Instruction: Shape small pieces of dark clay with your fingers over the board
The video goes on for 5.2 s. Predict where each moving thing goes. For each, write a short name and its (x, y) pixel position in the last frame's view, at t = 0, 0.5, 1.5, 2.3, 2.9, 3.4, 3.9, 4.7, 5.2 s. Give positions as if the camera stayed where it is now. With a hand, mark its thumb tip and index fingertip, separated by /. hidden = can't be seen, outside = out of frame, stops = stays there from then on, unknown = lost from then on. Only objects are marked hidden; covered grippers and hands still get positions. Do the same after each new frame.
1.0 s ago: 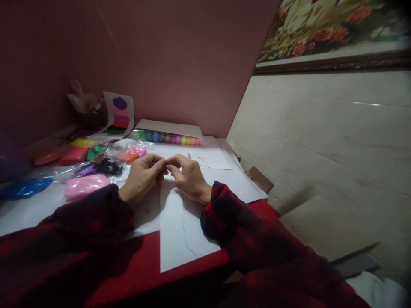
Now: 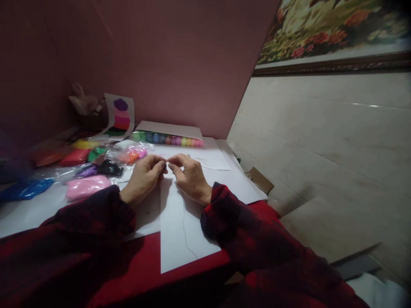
right hand: (169, 164)/(167, 166) (170, 164)/(167, 166) (169, 165)/(165, 167) (168, 166)/(166, 169) (166, 167)/(165, 168) (167, 168)/(164, 168) (167, 168)/(163, 167) (166, 169)/(163, 172) (167, 171)/(163, 174)

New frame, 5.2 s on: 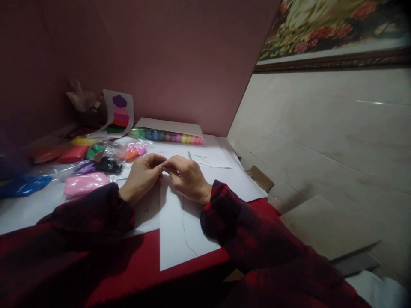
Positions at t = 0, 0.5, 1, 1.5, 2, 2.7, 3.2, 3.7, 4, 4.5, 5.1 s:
left hand: (171, 166)/(168, 164) (173, 165)/(165, 166) (170, 165)/(166, 164) (167, 159)/(164, 163) (166, 158)/(164, 163) (166, 162)/(165, 157) (166, 159)/(165, 163) (170, 162)/(168, 163) (169, 160)/(167, 166) (168, 156)/(167, 162) (169, 161)/(166, 165)
right hand: (166, 169)/(162, 171) (166, 172)/(161, 170) (164, 176)/(158, 171) (167, 170)/(162, 169) (171, 161)/(170, 164) (172, 161)/(170, 163) (171, 162)/(170, 164) (171, 162)/(169, 164) (170, 162)/(169, 164) (170, 163)/(168, 165) (169, 165)/(167, 167)

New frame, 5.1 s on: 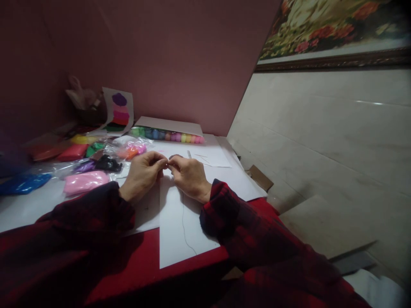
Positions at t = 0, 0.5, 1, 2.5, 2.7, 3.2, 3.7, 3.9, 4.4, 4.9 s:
small lump of dark clay: (164, 163) (163, 162) (163, 161) (161, 160) (160, 160) (162, 160) (160, 159) (157, 159) (160, 160) (161, 161)
right hand: (169, 165)/(167, 166) (168, 166)/(166, 169) (169, 169)/(165, 171) (167, 169)/(165, 172) (166, 169)/(165, 172) (168, 170)/(165, 172) (166, 170)/(165, 173) (166, 171)/(165, 173) (167, 172)/(165, 175) (168, 174)/(164, 177)

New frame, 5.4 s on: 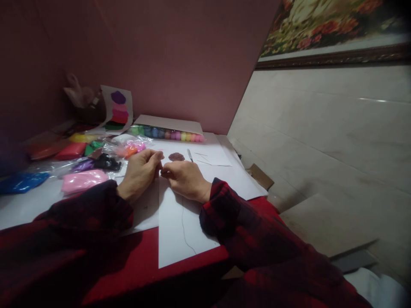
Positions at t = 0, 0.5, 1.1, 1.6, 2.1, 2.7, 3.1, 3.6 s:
left hand: (163, 152)/(163, 162) (167, 157)/(163, 153) (161, 151)/(164, 155) stops

